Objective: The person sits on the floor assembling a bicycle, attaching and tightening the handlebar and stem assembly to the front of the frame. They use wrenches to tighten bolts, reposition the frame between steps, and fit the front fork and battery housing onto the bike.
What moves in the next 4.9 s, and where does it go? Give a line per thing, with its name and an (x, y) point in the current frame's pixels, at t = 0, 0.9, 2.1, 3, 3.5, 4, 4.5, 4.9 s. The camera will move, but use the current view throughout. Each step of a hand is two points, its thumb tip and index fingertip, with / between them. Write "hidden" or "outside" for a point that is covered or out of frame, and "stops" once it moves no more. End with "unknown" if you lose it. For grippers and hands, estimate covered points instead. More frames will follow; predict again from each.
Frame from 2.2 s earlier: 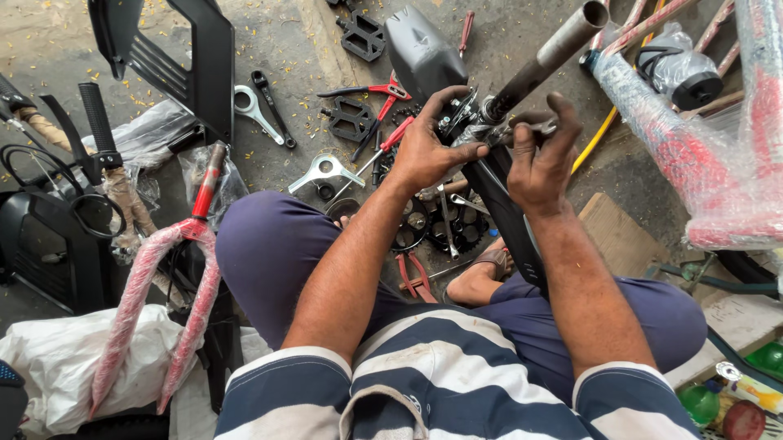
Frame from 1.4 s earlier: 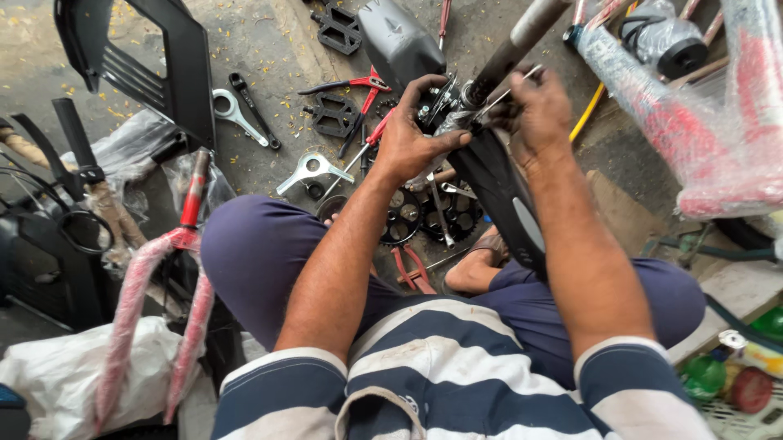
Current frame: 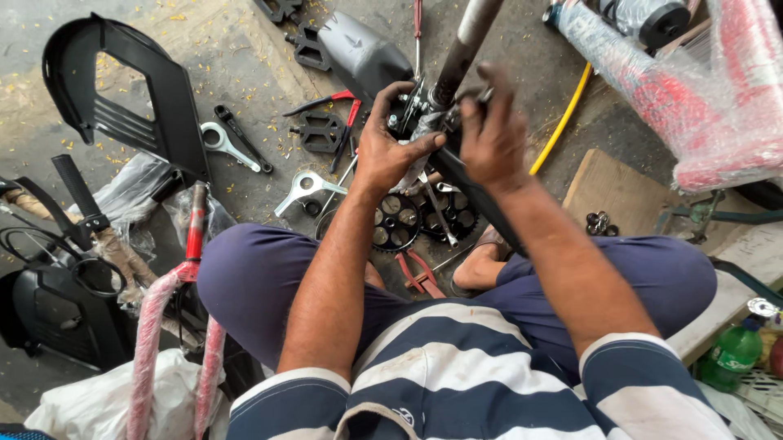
small silver wrench: (471, 103) (480, 84) (486, 85) (475, 83) (477, 83) (471, 88) (477, 83) (478, 88)
right hand: (477, 87)/(493, 59) (484, 73)/(482, 66) (491, 68)/(493, 54) (476, 66)/(471, 66) (481, 65)/(486, 55) (477, 72)/(470, 75) (479, 65)/(486, 52) (481, 69)/(486, 59)

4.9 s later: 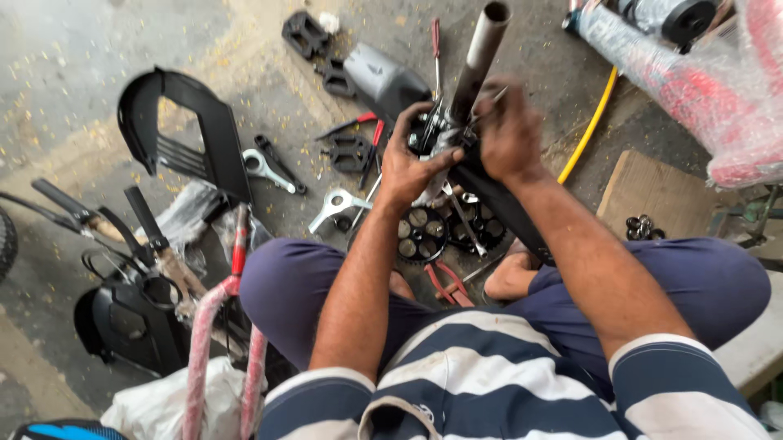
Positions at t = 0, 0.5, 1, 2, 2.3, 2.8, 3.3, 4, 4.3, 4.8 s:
right hand: (491, 86)/(496, 77) (500, 87)/(500, 84) (491, 91)/(499, 74) (499, 79)/(502, 69) (509, 75)/(508, 68) (504, 78)/(505, 72) (514, 76)/(510, 72) (507, 74)/(505, 68) (515, 78)/(512, 76) (503, 80)/(508, 68)

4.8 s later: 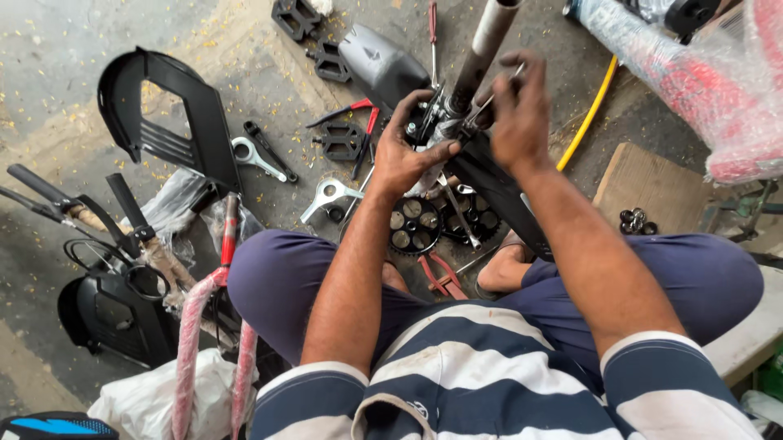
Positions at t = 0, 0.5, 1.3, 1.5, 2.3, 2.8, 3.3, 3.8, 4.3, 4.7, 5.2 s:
plastic-wrapped bicycle fork with black mudguard: (450, 122) (447, 114) (472, 132) (495, 141) (492, 155) (484, 148) (480, 147) (475, 149) stops
small silver wrench: (497, 93) (520, 119) hidden hidden hidden hidden hidden (567, 153) (533, 163) (534, 152) (536, 138)
left hand: (458, 151)/(432, 96) (463, 143)/(423, 90) (452, 186)/(390, 156) (460, 205)/(414, 142) (461, 203)/(465, 139) (455, 194)/(456, 128) (457, 193)/(458, 120) (454, 196)/(458, 124) (449, 192)/(451, 122) (446, 192)/(446, 123) (442, 192)/(449, 128)
right hand: (502, 65)/(507, 52) (473, 145)/(505, 102) (497, 177)/(499, 127) (506, 185)/(513, 137) (514, 182)/(505, 141) (525, 181)/(510, 140) (520, 189)/(515, 131) (537, 148)/(547, 140) (514, 158)/(531, 141) (518, 110)/(522, 91) (522, 138)/(537, 114)

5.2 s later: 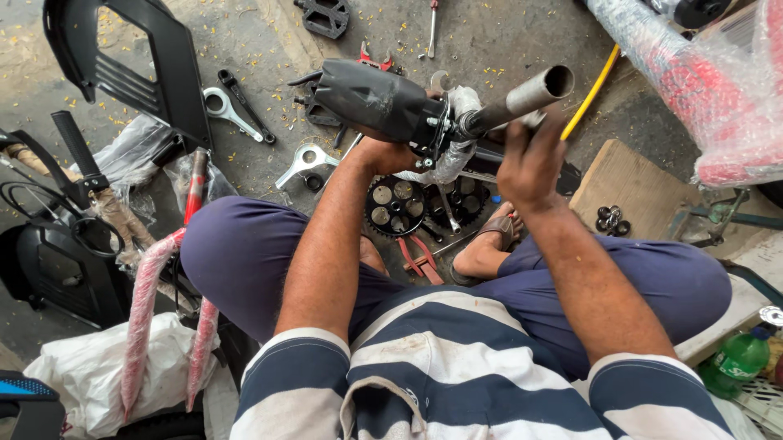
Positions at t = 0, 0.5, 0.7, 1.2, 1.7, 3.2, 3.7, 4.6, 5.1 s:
small silver wrench: (529, 120) (517, 125) hidden hidden hidden hidden (493, 154) hidden hidden
right hand: (515, 117)/(533, 93) (507, 129)/(522, 109) (514, 79)/(515, 61) (510, 75)/(505, 62) (538, 92)/(548, 68) (515, 75)/(518, 60) (483, 158)/(494, 147) (525, 82)/(526, 66) (517, 89)/(520, 77)

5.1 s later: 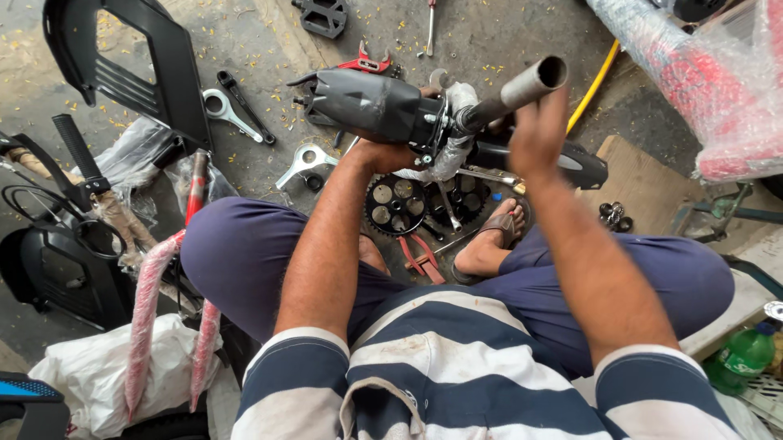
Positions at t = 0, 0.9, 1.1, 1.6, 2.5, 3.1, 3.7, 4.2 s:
plastic-wrapped bicycle fork with black mudguard: (460, 123) (460, 124) (459, 126) (460, 126) (458, 125) (459, 126) (468, 122) (479, 118)
small silver wrench: hidden hidden (543, 58) hidden hidden hidden (543, 122) hidden
left hand: (430, 163)/(441, 93) (432, 157)/(443, 97) (430, 159)/(441, 96) (433, 157)/(442, 90) (433, 158)/(441, 91) (429, 165)/(439, 93) (440, 175)/(448, 90) (417, 182)/(415, 126)
right hand: (515, 86)/(519, 75) (515, 96)/(529, 70) (529, 70)/(533, 49) (523, 93)/(532, 74) (521, 97)/(537, 68) (511, 96)/(524, 70) (506, 124)/(525, 82) (493, 120)/(506, 103)

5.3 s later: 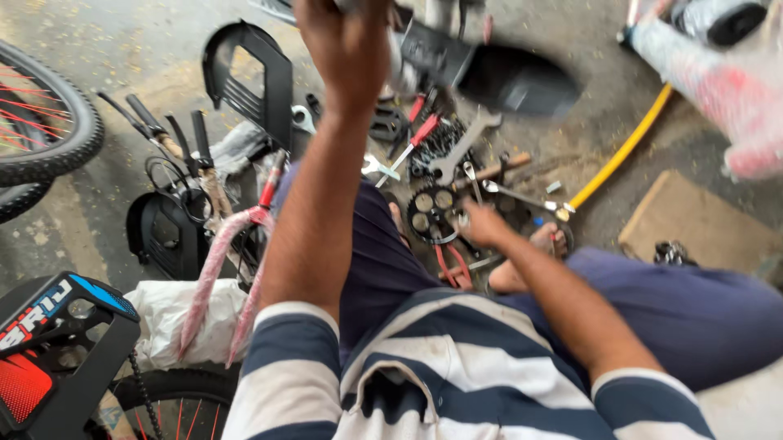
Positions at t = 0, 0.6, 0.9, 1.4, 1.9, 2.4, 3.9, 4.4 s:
plastic-wrapped bicycle fork with black mudguard: hidden (376, 47) (342, 36) (345, 67) (355, 91) (353, 94) (365, 98) (364, 96)
large flat open-ended spanner: (462, 147) (462, 147) (488, 130) (513, 148) (468, 154) (438, 127) (423, 131) (424, 128)
right hand: (451, 224)/(457, 204) (453, 153)/(449, 138) (450, 147)/(445, 134) (521, 185)/(520, 154) (491, 200)/(483, 162) (466, 167)/(433, 126) stops

